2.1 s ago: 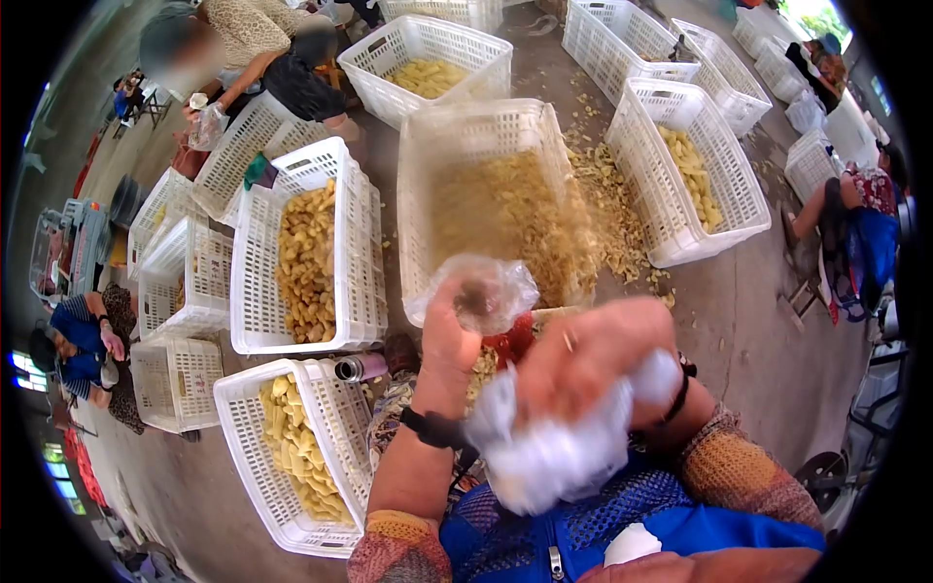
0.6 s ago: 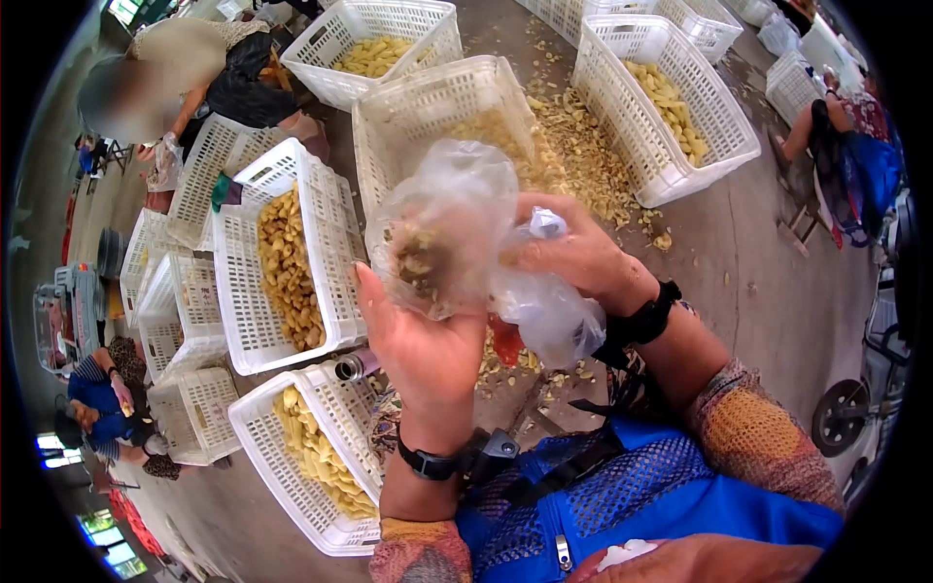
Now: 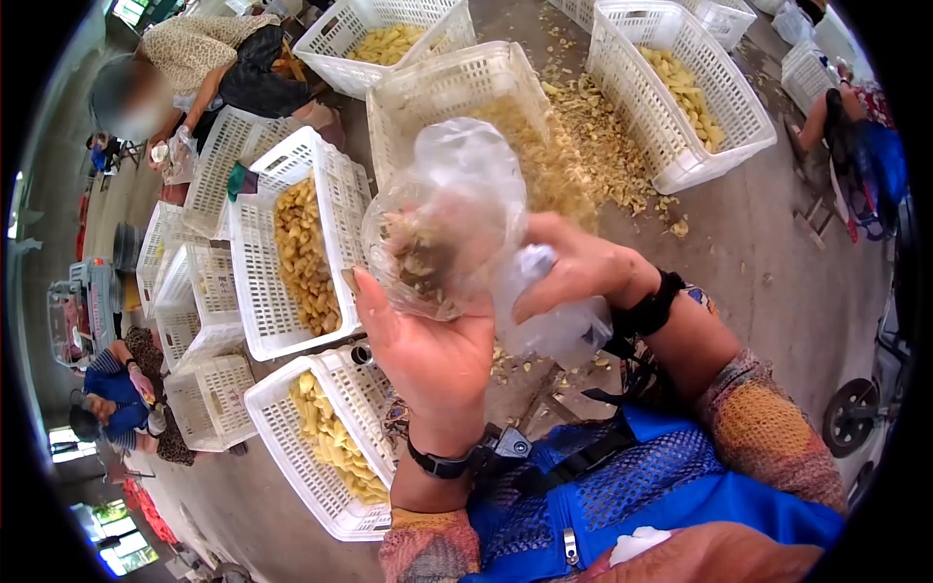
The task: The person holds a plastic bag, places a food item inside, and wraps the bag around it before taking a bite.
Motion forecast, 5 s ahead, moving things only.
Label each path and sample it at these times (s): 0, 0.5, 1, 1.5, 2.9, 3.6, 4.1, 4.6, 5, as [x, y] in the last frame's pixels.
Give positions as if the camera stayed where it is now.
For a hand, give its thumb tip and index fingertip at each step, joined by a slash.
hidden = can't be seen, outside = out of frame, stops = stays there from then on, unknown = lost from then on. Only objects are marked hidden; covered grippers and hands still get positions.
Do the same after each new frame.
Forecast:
clear plastic bag with food: [445, 226] [475, 196] [446, 214] [455, 248] [479, 247] [478, 256] [482, 260] stops
crumpled whitish plastic bag: [558, 318] [569, 284] [567, 302] [592, 252] [574, 273] [574, 281] stops
left hand: [349, 270]/[398, 204] [439, 267]/[439, 218] [415, 292]/[408, 237] [441, 287]/[425, 247] [468, 278]/[463, 246] [461, 277]/[463, 242] [469, 282]/[462, 244] [472, 297]/[485, 247] [473, 292]/[477, 242]
right hand: [511, 310]/[469, 256] [549, 207]/[532, 185] [525, 251]/[515, 238] [552, 220]/[545, 188] [533, 237]/[524, 225] [533, 249]/[526, 238] [535, 254]/[529, 242] [544, 255]/[536, 247] [545, 247]/[525, 228]

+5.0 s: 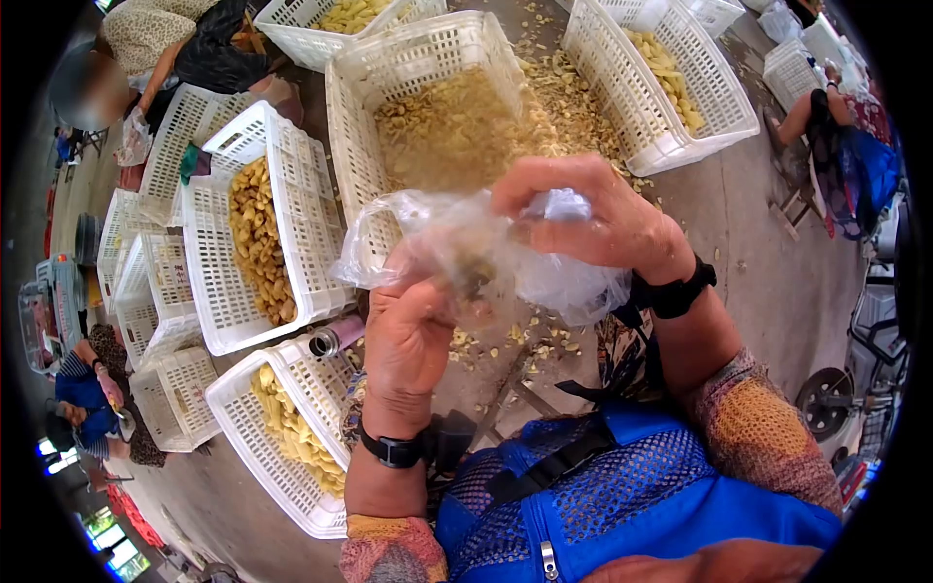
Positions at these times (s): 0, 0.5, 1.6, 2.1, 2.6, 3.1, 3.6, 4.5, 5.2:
clear plastic bag with food: [449, 255] [440, 236] [434, 244] [420, 232] [422, 235] [450, 245] [478, 301] [543, 506] [481, 412]
crumpled whitish plastic bag: [573, 277] [554, 291] [555, 285] [532, 306] [536, 298] [568, 283] [595, 212] [580, 233] [578, 226]
left hand: [440, 289]/[444, 227] [442, 282]/[446, 235] [432, 280]/[438, 231] [453, 278]/[448, 233] [444, 283]/[437, 232] [444, 294]/[447, 232] [493, 386]/[485, 302] [534, 490]/[566, 420] [418, 433]/[477, 337]
right hand: [529, 236]/[505, 212] [510, 263]/[495, 253] [502, 240]/[492, 227] [484, 267]/[476, 255] [493, 253]/[484, 244] [532, 218]/[512, 206] [575, 135]/[561, 136] [572, 133]/[556, 141] [573, 128]/[554, 131]

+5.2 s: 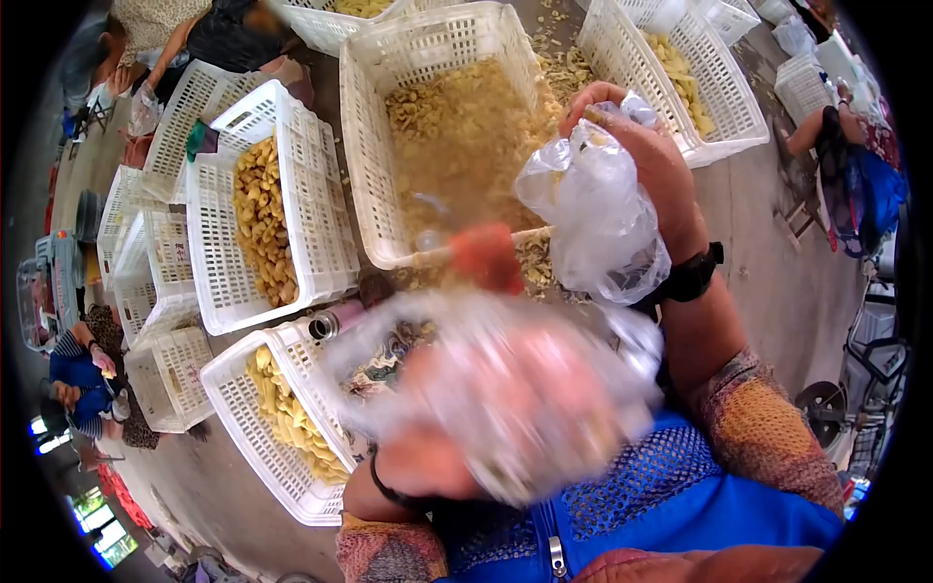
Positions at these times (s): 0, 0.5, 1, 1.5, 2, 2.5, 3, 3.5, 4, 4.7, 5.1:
clear plastic bag with food: [503, 391] [419, 264] [440, 201] [451, 266] [354, 544] hidden hidden hidden hidden hidden hidden
crumpled whitish plastic bag: [598, 211] [550, 305] [542, 291] [484, 453] [464, 382] [477, 334] [549, 268] [487, 353] [534, 390] [467, 373] [424, 385]
left hand: [435, 412]/[500, 312] [320, 320]/[367, 225] [433, 234]/[416, 205] [395, 432]/[391, 408] [343, 578]/[335, 581] [371, 407]/[340, 376] [491, 263]/[476, 216] [469, 356]/[449, 317] [493, 412]/[499, 371] [453, 415]/[423, 364] [397, 375]/[386, 343]
right hand: [598, 114]/[579, 116] [486, 246]/[465, 221] [501, 218]/[493, 204] [459, 437]/[411, 399] [409, 338]/[385, 309] [441, 242]/[422, 241] [564, 166]/[552, 145] [502, 297]/[476, 259] [525, 232]/[484, 213] [474, 273]/[452, 239] [471, 395]/[411, 369]

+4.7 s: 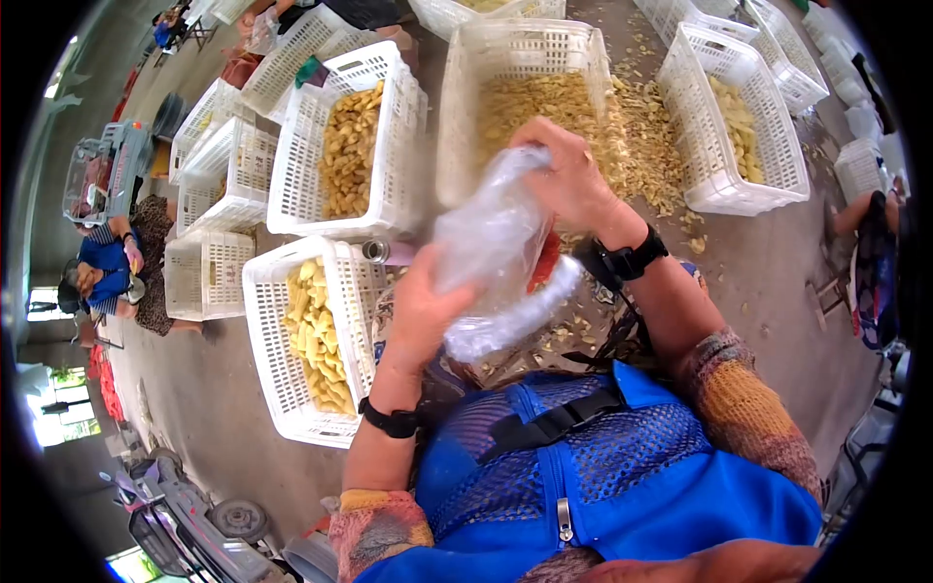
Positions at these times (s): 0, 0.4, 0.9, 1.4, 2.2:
crumpled whitish plastic bag: [496, 255] [461, 249] [444, 241] [337, 374] [312, 458]
left hand: [474, 286]/[465, 241] [441, 251]/[440, 227] [423, 259]/[421, 214] [293, 399]/[304, 360] [314, 457]/[286, 447]
right hand: [520, 183]/[511, 154] [496, 246]/[464, 204] [477, 263]/[452, 201] [335, 371]/[315, 352] [316, 466]/[282, 427]

